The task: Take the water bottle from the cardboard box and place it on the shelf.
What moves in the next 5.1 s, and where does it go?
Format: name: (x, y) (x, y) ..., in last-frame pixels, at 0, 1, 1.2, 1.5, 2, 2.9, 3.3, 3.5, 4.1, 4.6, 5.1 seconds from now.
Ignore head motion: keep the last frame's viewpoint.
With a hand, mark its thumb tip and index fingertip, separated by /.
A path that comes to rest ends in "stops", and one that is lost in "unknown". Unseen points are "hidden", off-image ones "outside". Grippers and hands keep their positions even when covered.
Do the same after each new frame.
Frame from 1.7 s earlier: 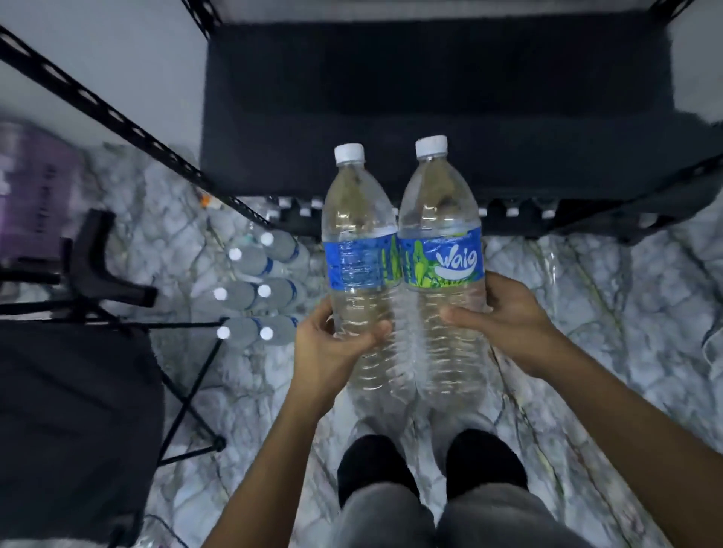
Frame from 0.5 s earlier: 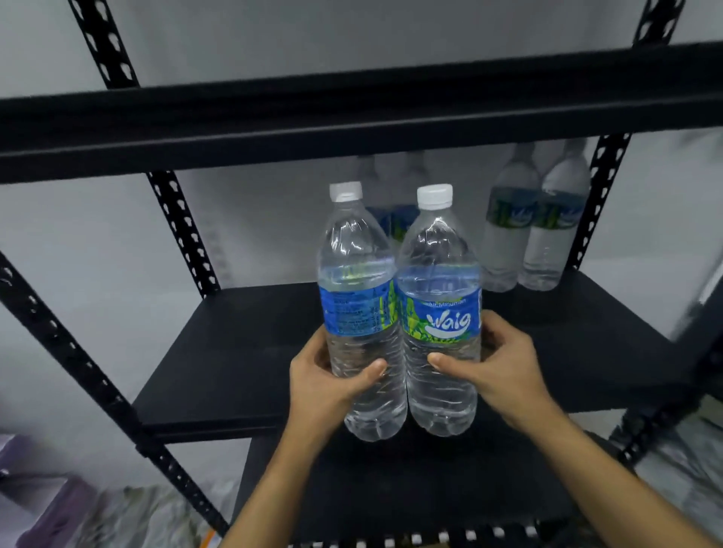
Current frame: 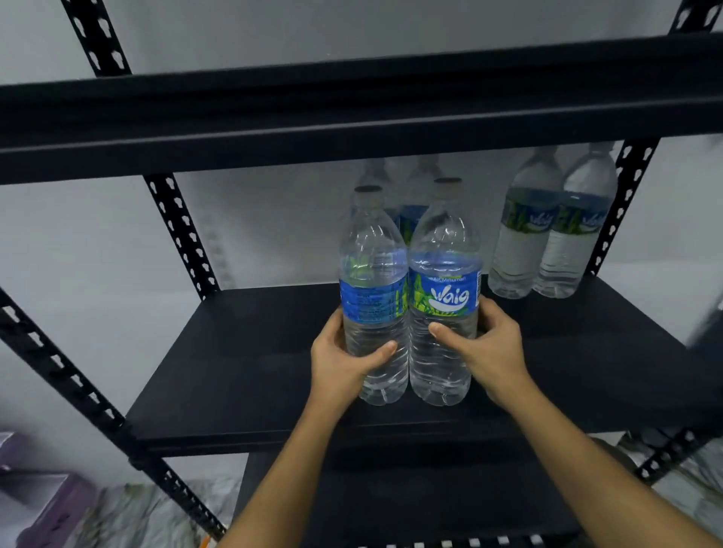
clear water bottle with blue label: (375, 299) (379, 302) (381, 303) (383, 303) (380, 304) (379, 303) (377, 303) (376, 303) (375, 302) (261, 304) (207, 264)
clear water bottle with blue label: (444, 296) (452, 303) (453, 304) (452, 302) (452, 303) (452, 302) (452, 302) (450, 303) (446, 299) (328, 296) (266, 260)
left hand: (390, 347)/(367, 309) (407, 389)/(361, 333) (392, 394)/(364, 337) (422, 387)/(357, 330) (393, 399)/(359, 345) (386, 400)/(357, 353) (379, 399)/(357, 353) (378, 399)/(356, 353) (386, 393)/(357, 349) (286, 388)/(259, 347) (234, 339)/(220, 304)
right hand: (430, 330)/(448, 294) (434, 393)/(457, 337) (434, 392)/(458, 335) (433, 391)/(456, 335) (434, 392)/(459, 334) (433, 391)/(457, 334) (435, 392)/(456, 336) (437, 390)/(451, 337) (434, 387)/(451, 347) (328, 380)/(353, 341) (268, 328)/(293, 299)

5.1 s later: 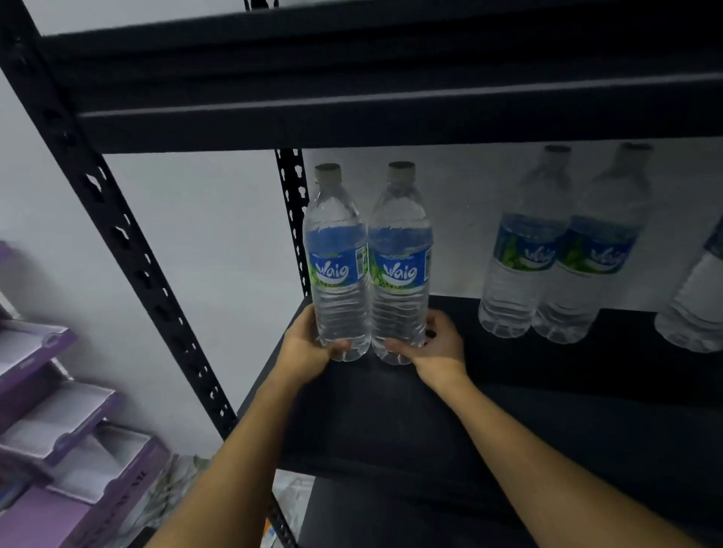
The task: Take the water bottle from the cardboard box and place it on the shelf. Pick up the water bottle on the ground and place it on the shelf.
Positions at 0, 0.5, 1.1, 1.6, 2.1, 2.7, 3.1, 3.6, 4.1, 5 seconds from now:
clear water bottle with blue label: (338, 266) (345, 233) (346, 232) (344, 241) stops
clear water bottle with blue label: (399, 267) (397, 232) (398, 233) (398, 242) stops
left hand: (345, 350)/(334, 309) (352, 306)/(340, 272) (354, 303)/(338, 270) (377, 371)/(359, 342) (405, 484)/(384, 437) outside outside unknown
right hand: (386, 344)/(413, 314) (384, 300)/(404, 282) (386, 303)/(405, 283) (415, 376)/(428, 351) (441, 510)/(449, 457) outside outside unknown

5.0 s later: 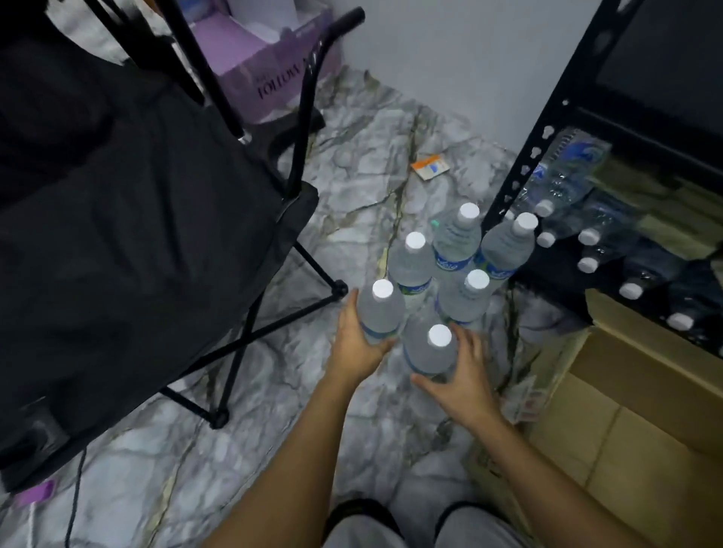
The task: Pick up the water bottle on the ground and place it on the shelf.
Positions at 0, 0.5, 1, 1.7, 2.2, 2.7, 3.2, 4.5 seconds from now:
clear water bottle with blue label: (380, 314) (387, 312) (387, 326) outside hidden hidden outside outside
clear water bottle with blue label: (430, 353) (427, 349) (433, 343) outside hidden hidden outside outside
left hand: (401, 337)/(356, 290) (398, 338)/(382, 286) (399, 351)/(386, 309) outside unknown
right hand: (411, 376)/(447, 327) (400, 366)/(441, 320) (412, 356)/(441, 320) outside unknown

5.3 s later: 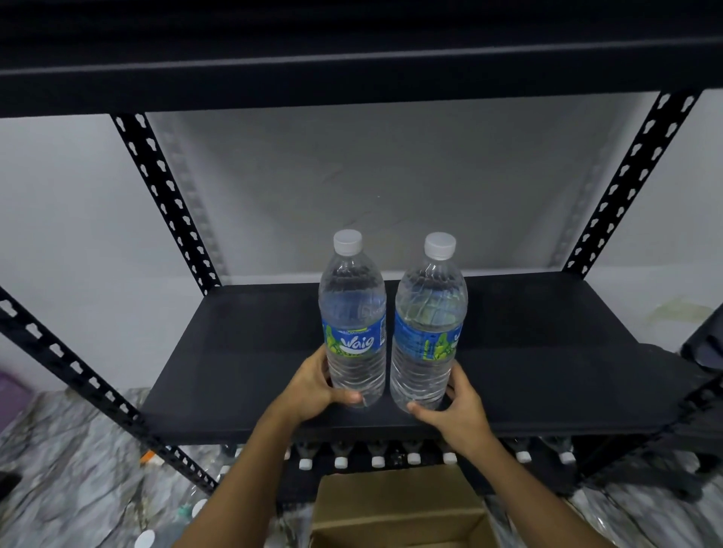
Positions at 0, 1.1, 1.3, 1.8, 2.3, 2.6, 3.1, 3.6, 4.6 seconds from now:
clear water bottle with blue label: (354, 322) (355, 323) (355, 323) (354, 323) (403, 314) (483, 289) (517, 249) (520, 231) (519, 230)
clear water bottle with blue label: (428, 328) (424, 325) (425, 323) (422, 320) (471, 312) (549, 287) (568, 248) (571, 229) (570, 230)
left hand: (356, 405)/(351, 354) (365, 404)/(341, 356) (365, 404)/(342, 357) (373, 395)/(341, 349) (419, 390)/(391, 336) (493, 358)/(461, 312) (523, 308)/(497, 278) (523, 283)/(505, 255) (516, 341)/(498, 320)
right hand: (410, 410)/(434, 358) (409, 403)/(427, 351) (408, 402)/(428, 353) (398, 395)/(430, 347) (442, 381)/(468, 339) (518, 349)/(540, 317) (544, 306)/(560, 281) (544, 279)/(560, 258) (552, 341)/(557, 321)

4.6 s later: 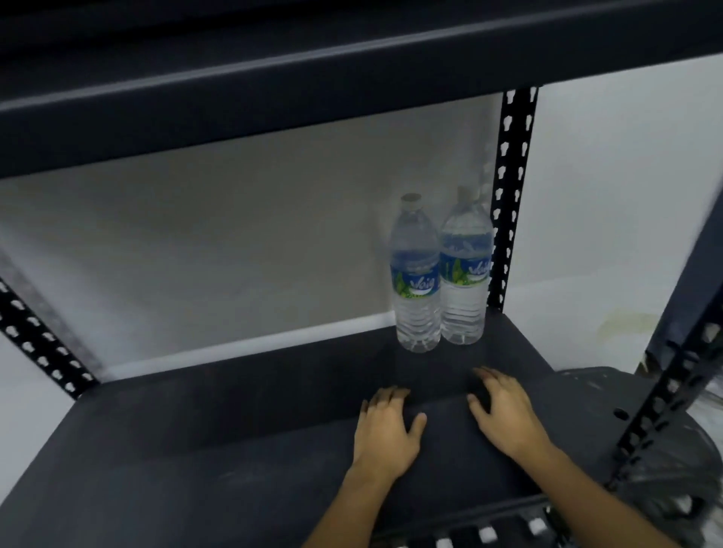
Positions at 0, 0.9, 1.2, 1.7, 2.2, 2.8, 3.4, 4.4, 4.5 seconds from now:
clear water bottle with blue label: hidden outside outside outside outside outside outside (199, 434) (199, 433)
clear water bottle with blue label: hidden outside outside outside outside outside outside (267, 433) (265, 432)
left hand: (424, 411)/(407, 384) outside outside outside outside outside outside (208, 437)/(194, 376) (209, 436)/(195, 374)
right hand: (472, 399)/(477, 372) outside outside outside outside outside outside (237, 412)/(274, 358) (233, 413)/(270, 358)

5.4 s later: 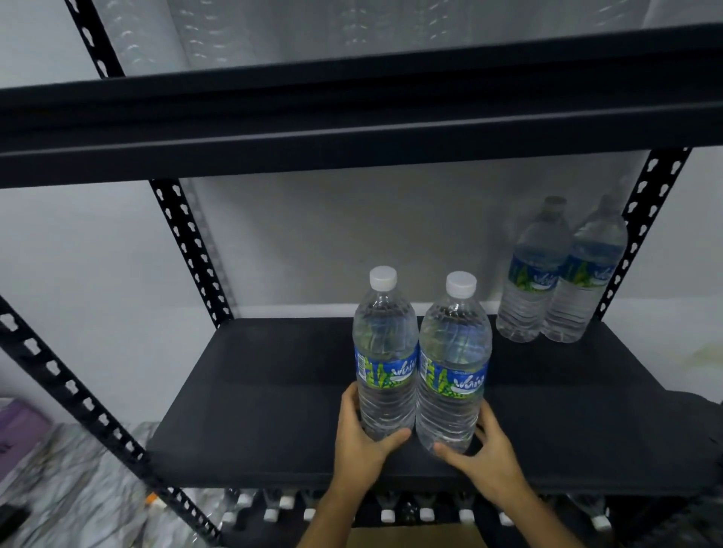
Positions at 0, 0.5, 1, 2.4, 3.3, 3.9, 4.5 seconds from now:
clear water bottle with blue label: (386, 359) (386, 359) (385, 362) (382, 362) (370, 340) (372, 277) (372, 275)
clear water bottle with blue label: (453, 367) (453, 366) (454, 366) (450, 363) (432, 339) (417, 276) (417, 274)
left hand: (411, 434)/(369, 381) (400, 440)/(369, 383) (404, 456)/(367, 391) (393, 450)/(377, 397) (384, 414)/(367, 373) (379, 335)/(364, 315) (378, 343)/(365, 325)
right hand: (433, 450)/(462, 391) (434, 449)/(460, 390) (433, 449)/(458, 390) (423, 448)/(461, 391) (415, 413)/(435, 373) (405, 333)/(417, 310) (414, 340)/(422, 321)

